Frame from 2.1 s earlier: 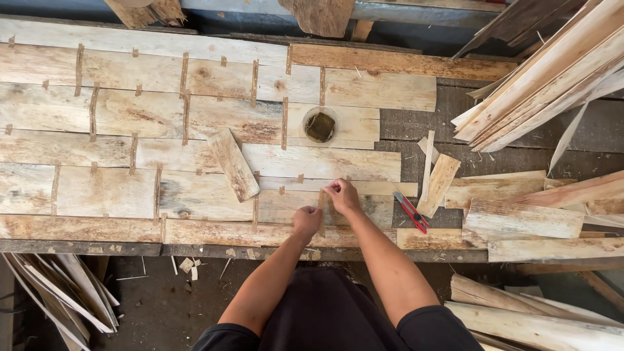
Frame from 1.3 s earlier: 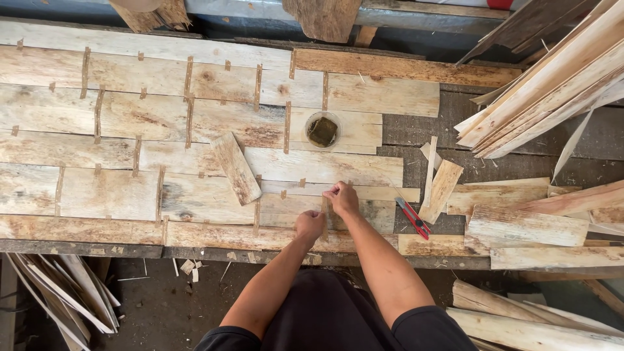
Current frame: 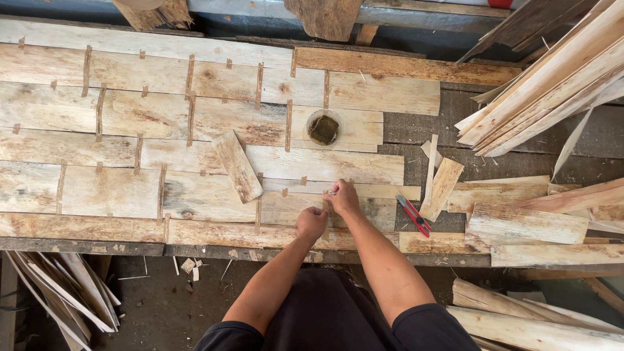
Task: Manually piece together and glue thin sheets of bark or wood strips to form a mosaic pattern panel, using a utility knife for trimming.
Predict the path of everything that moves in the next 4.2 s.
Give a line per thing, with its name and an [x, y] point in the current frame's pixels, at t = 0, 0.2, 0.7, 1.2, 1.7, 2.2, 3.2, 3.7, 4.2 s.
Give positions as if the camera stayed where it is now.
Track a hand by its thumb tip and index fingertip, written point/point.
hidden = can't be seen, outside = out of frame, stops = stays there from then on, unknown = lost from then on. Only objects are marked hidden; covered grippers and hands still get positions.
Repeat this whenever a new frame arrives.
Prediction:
strip of brown gummed paper tape: [325, 207] [325, 203] [321, 204] [317, 206] [317, 207] [317, 206] [310, 204] [296, 223] [296, 228]
left hand: [326, 211]/[323, 216] [328, 210]/[325, 214] [347, 227]/[339, 228] [313, 214]/[309, 213] [312, 216]/[308, 215] [312, 215]/[309, 214] [308, 209]/[306, 212] [294, 229]/[289, 229] [293, 232]/[288, 233]
right hand: [322, 197]/[334, 193] [321, 196]/[334, 192] [321, 195]/[334, 190] [323, 192]/[335, 190] [326, 186]/[337, 190] [328, 184]/[339, 188] [324, 196]/[336, 187] [320, 227]/[327, 227] [323, 237]/[326, 231]

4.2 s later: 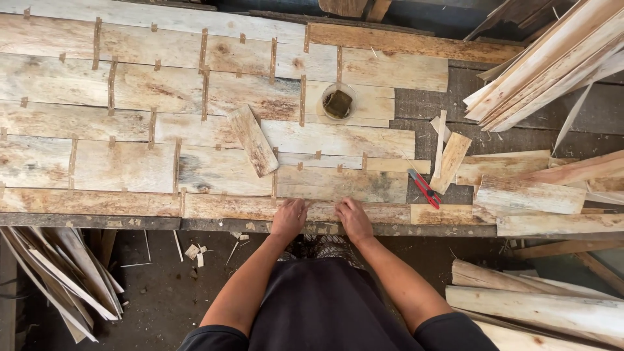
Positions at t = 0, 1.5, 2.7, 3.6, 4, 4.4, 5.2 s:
strip of brown gummed paper tape: [308, 205] [331, 110] [330, 110] [332, 150] [328, 176] [332, 211] [335, 232]
left hand: [306, 209]/[301, 209] [328, 126]/[330, 134] [329, 124]/[332, 132] [331, 163]/[336, 173] [329, 187]/[330, 196] [326, 223]/[323, 226] [313, 228]/[320, 203]
right hand: [334, 214]/[337, 208] [342, 109]/[355, 97] [326, 112]/[352, 93] [344, 135]/[344, 137] [337, 162]/[337, 164] [338, 197]/[340, 197] [338, 212]/[341, 212]

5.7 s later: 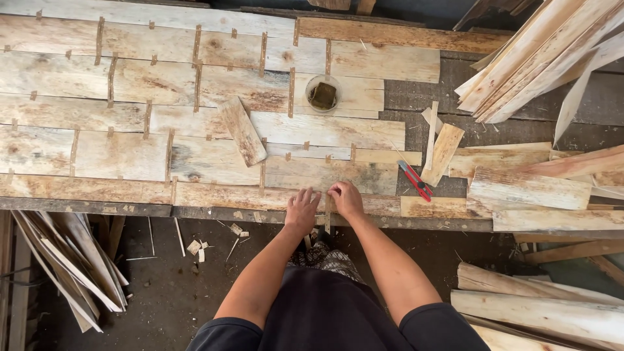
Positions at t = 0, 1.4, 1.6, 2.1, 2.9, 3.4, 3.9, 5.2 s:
strip of brown gummed paper tape: [328, 212] [304, 205] [304, 206] [304, 204] [304, 204] [304, 205] [304, 208] [307, 210]
left hand: [310, 216]/[318, 192] [290, 211]/[299, 190] [290, 210]/[300, 189] [290, 211]/[300, 189] [291, 211]/[299, 189] [292, 210]/[300, 190] [292, 209]/[300, 189] [306, 212]/[300, 208]
right hand: [329, 193]/[332, 193] [306, 189]/[310, 189] [305, 188]/[309, 187] [305, 187]/[309, 187] [307, 184]/[314, 180] [305, 183]/[316, 180] [303, 194]/[313, 182] [305, 193]/[317, 182]

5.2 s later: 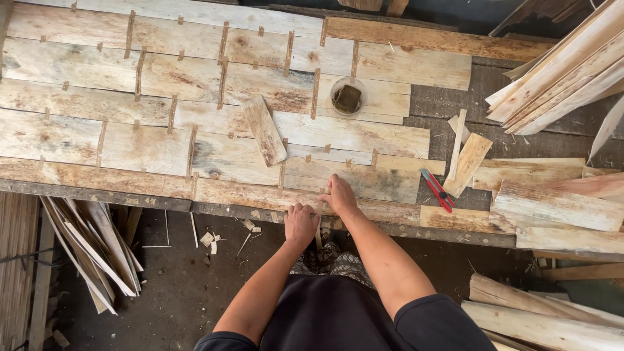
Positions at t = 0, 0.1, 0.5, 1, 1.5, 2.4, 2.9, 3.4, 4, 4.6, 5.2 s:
strip of brown gummed paper tape: [319, 214] [320, 215] [320, 216] [322, 215] [330, 215] [308, 190] [313, 196] [310, 197] [312, 194] [315, 192] [315, 183]
left hand: [318, 217]/[312, 212] [320, 216]/[312, 212] [326, 232]/[308, 234] [325, 222]/[324, 230] [331, 222]/[327, 224] [307, 201]/[306, 192] [307, 206]/[306, 206] [306, 205]/[305, 208] [306, 206]/[305, 206] [309, 206]/[309, 203] [314, 197]/[312, 200]
right hand: [317, 197]/[330, 187] [318, 197]/[331, 187] [320, 197]/[331, 187] [320, 198]/[332, 188] [321, 199]/[333, 187] [315, 200]/[328, 188] [319, 190]/[329, 188] [317, 191]/[329, 188] [316, 193]/[327, 190] [360, 202]/[363, 194] [389, 196]/[397, 179]

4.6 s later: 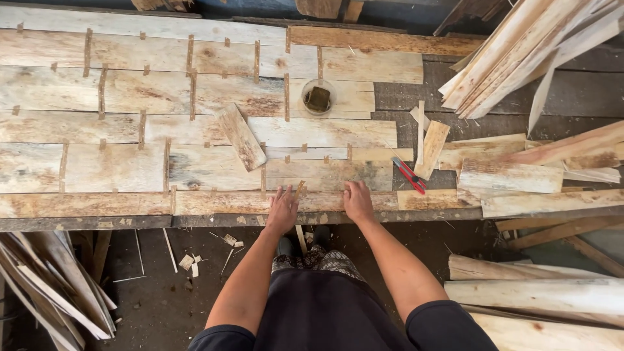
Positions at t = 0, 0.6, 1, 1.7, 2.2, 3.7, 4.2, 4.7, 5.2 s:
strip of brown gummed paper tape: [299, 188] [299, 179] [348, 179] [359, 190] [355, 183] [326, 107] [319, 108] [340, 127] [371, 172]
left hand: [297, 202]/[295, 200] [300, 193]/[298, 196] [349, 190]/[346, 193] [357, 201]/[353, 201] [354, 193]/[348, 195] [328, 108]/[316, 105] [326, 115]/[320, 107] [337, 135]/[332, 129] [368, 178]/[362, 173]
right hand: [345, 191]/[346, 184] [369, 182]/[374, 166] [379, 182]/[375, 166] [376, 195]/[380, 167] [378, 192]/[382, 167] [323, 110]/[342, 107] [324, 111]/[340, 111] [357, 112]/[357, 117] [375, 165]/[375, 167]

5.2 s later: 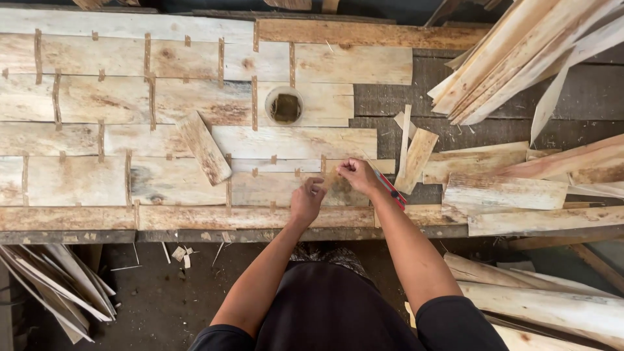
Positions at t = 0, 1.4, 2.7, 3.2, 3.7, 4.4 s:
strip of brown gummed paper tape: [331, 178] [330, 216] stops
left hand: [324, 188]/[320, 180] [313, 224]/[322, 203] stops
right hand: [338, 169]/[339, 171] [332, 202]/[335, 201] [331, 201]/[337, 199] stops

